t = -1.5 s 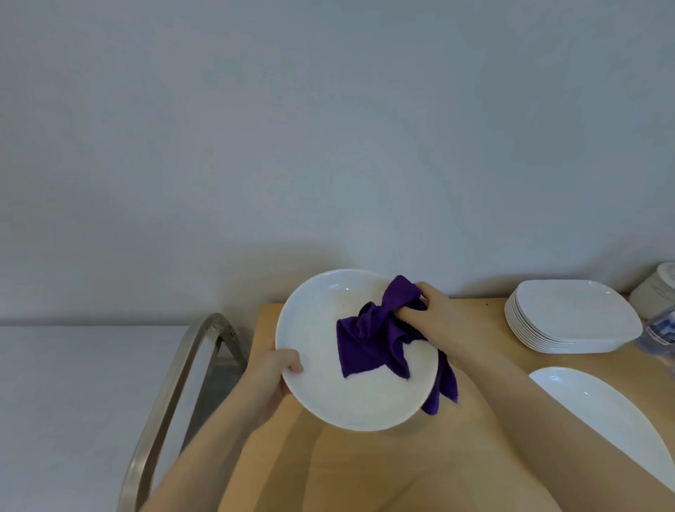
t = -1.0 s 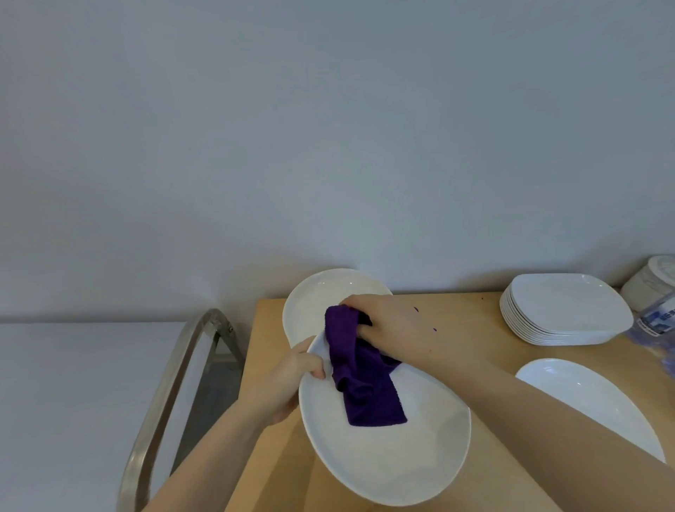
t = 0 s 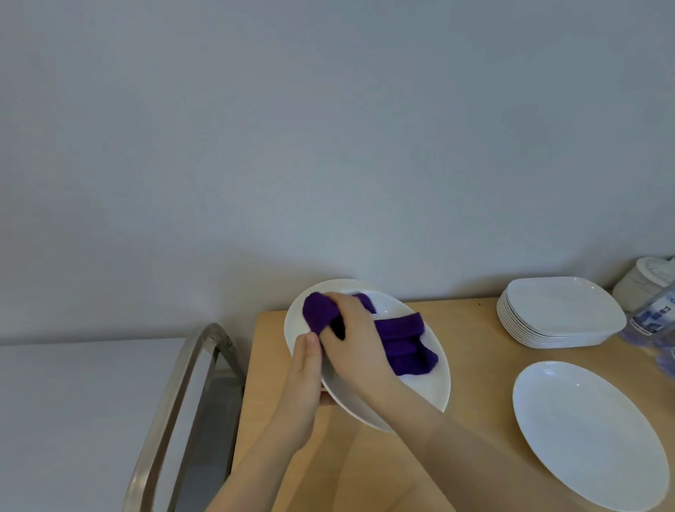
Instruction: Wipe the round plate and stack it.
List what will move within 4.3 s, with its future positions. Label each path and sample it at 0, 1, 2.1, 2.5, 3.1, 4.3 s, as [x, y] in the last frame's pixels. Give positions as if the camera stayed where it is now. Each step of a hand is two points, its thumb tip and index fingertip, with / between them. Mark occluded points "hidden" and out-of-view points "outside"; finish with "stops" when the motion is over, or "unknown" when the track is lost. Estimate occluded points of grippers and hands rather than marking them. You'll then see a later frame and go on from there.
purple cloth: [388, 336] [380, 311] [612, 508] outside outside outside
round white plate: [378, 361] [351, 366] [535, 389] [632, 439] [612, 429] [621, 431]
left hand: [314, 334]/[335, 328] [291, 328]/[312, 324] [456, 360]/[464, 351] [532, 391]/[533, 406] [519, 386]/[516, 405] [519, 387]/[502, 391]
right hand: [318, 318]/[314, 299] [388, 318]/[376, 294] [610, 428]/[605, 425] outside [670, 490]/outside outside

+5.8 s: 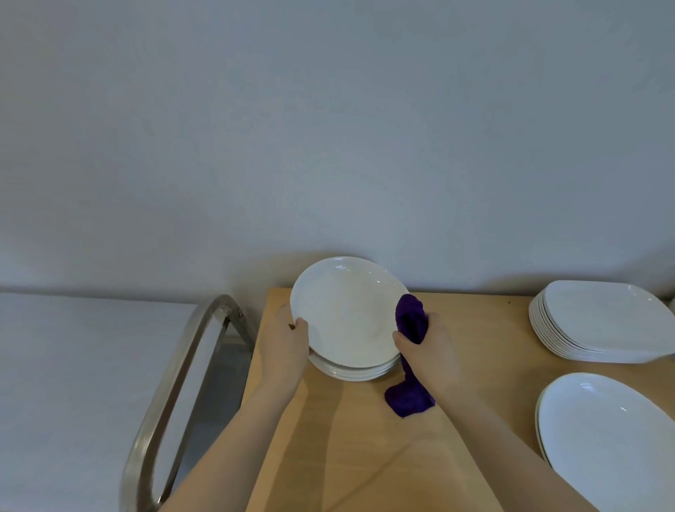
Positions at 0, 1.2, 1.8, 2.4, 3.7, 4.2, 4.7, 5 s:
purple cloth: [409, 359] [355, 314] [363, 332] [373, 326] [387, 307] [401, 292] [390, 298] [370, 312]
round white plate: [351, 312] [356, 319] [349, 316] [350, 311] [378, 357] [367, 320] [360, 331] [358, 354]
left hand: [298, 317]/[302, 304] [299, 328]/[300, 314] [292, 337]/[288, 316] [288, 329]/[293, 308] [308, 335]/[325, 315] [378, 370]/[340, 333] [307, 331]/[322, 311] [315, 306]/[327, 308]
right hand: [395, 333]/[411, 322] [325, 323]/[316, 306] [389, 322]/[367, 326] [368, 404]/[356, 341] [404, 321]/[420, 307] [422, 314]/[423, 315] [401, 308]/[419, 292] [388, 319]/[399, 308]

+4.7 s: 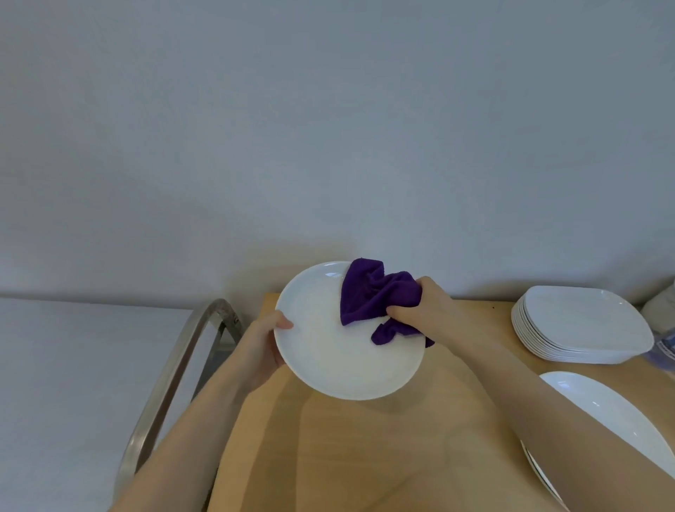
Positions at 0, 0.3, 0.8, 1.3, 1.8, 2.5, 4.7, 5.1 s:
purple cloth: [378, 299] [359, 312] [370, 303] [331, 315] [322, 392] [458, 317] outside outside
round white plate: [350, 330] [348, 353] [345, 337] [360, 344] [323, 328] [382, 341] [586, 460] [586, 454]
left hand: [300, 325]/[314, 310] [307, 302]/[319, 306] [281, 326]/[296, 314] [297, 300]/[324, 303] [263, 304]/[281, 302] [337, 320]/[340, 294] unknown
right hand: [388, 308]/[405, 294] [376, 318]/[386, 309] [379, 298]/[404, 304] [338, 300]/[335, 277] [338, 372]/[323, 363] [495, 312]/[515, 278] outside outside

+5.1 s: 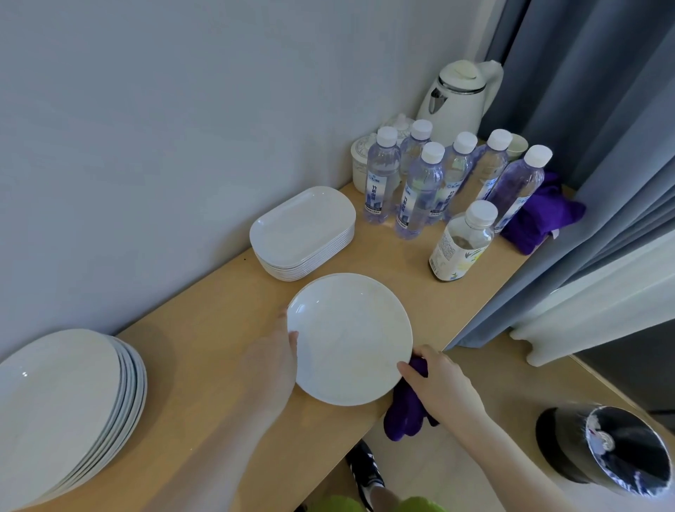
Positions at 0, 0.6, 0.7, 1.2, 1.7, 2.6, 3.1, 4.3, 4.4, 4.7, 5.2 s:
purple cloth: [407, 403] [411, 407] [414, 411] [285, 413] [124, 443] [140, 430] [130, 435] outside outside outside [1, 450]
round white plate: [44, 416] [44, 416] [44, 416] [44, 416] [44, 416] [81, 388] [84, 388] [66, 423] [61, 432] [67, 449] [99, 431]
right hand: [400, 357]/[404, 354] [401, 358]/[410, 365] [402, 360]/[413, 369] [265, 365]/[264, 345] [103, 399]/[92, 408] [109, 391]/[124, 395] [107, 392]/[112, 392] outside outside [31, 456]/outside outside

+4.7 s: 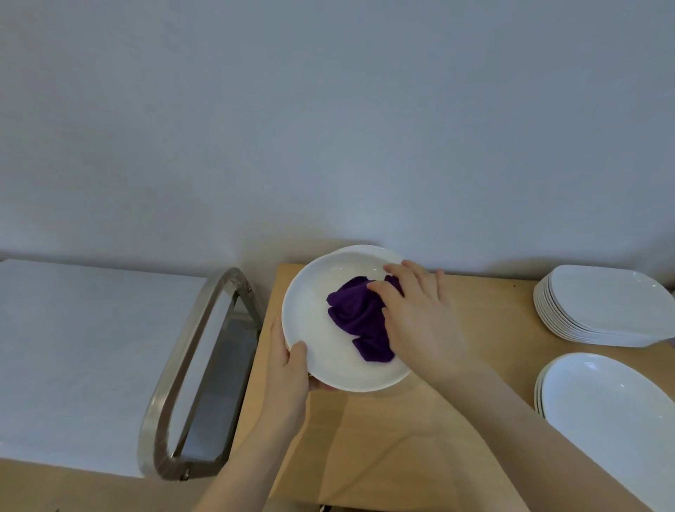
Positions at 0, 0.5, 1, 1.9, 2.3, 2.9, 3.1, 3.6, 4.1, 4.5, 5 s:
purple cloth: [364, 315] [362, 298] [357, 328] [358, 282] [327, 324] [403, 310] [402, 307] [368, 319] [413, 333] [440, 320] [431, 301]
round white plate: [353, 321] [375, 326] [358, 307] [388, 318] [370, 311] [367, 314] [373, 318] [387, 339] [382, 350] [383, 341] [381, 331]
left hand: [308, 340]/[298, 300] [326, 335]/[322, 302] [299, 314]/[304, 293] [326, 315]/[335, 288] [306, 310]/[321, 293] [303, 308]/[313, 289] [310, 310]/[320, 290] [320, 330]/[334, 308] [316, 342]/[328, 322] [315, 333]/[324, 314] [311, 325]/[321, 304]
right hand: [388, 317]/[378, 290] [338, 308]/[342, 281] [341, 350]/[335, 346] [365, 272]/[363, 250] [333, 320]/[312, 310] [418, 359]/[398, 337] [412, 336]/[404, 297] [332, 337]/[330, 306] [410, 390]/[404, 344] [466, 289]/[445, 278] [465, 275]/[439, 260]

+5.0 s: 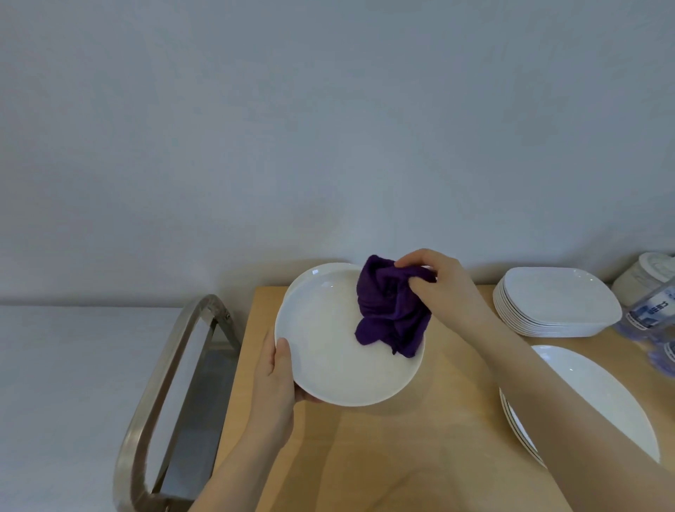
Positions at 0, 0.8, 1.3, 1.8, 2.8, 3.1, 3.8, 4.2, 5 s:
purple cloth: [391, 305] [383, 309] [404, 297] [387, 300] [340, 297] [337, 290] [362, 328] [378, 322] [580, 386]
round white plate: [350, 338] [360, 354] [353, 313] [360, 341] [372, 371] [370, 361] [329, 322] [344, 327] [420, 324]
left hand: [283, 337]/[293, 317] [296, 306]/[316, 293] [337, 349]/[317, 315] [312, 311]/[328, 305] [318, 326]/[336, 309] [304, 310]/[333, 309] [274, 310]/[290, 303] [283, 308]/[303, 314] [359, 300]/[379, 295]
right hand: [418, 280]/[394, 267] [362, 301]/[369, 283] [401, 278]/[410, 282] [369, 284]/[378, 276] [344, 297]/[336, 286] [355, 301]/[337, 279] [340, 369]/[346, 358] [366, 337]/[403, 281] [587, 368]/[605, 349]

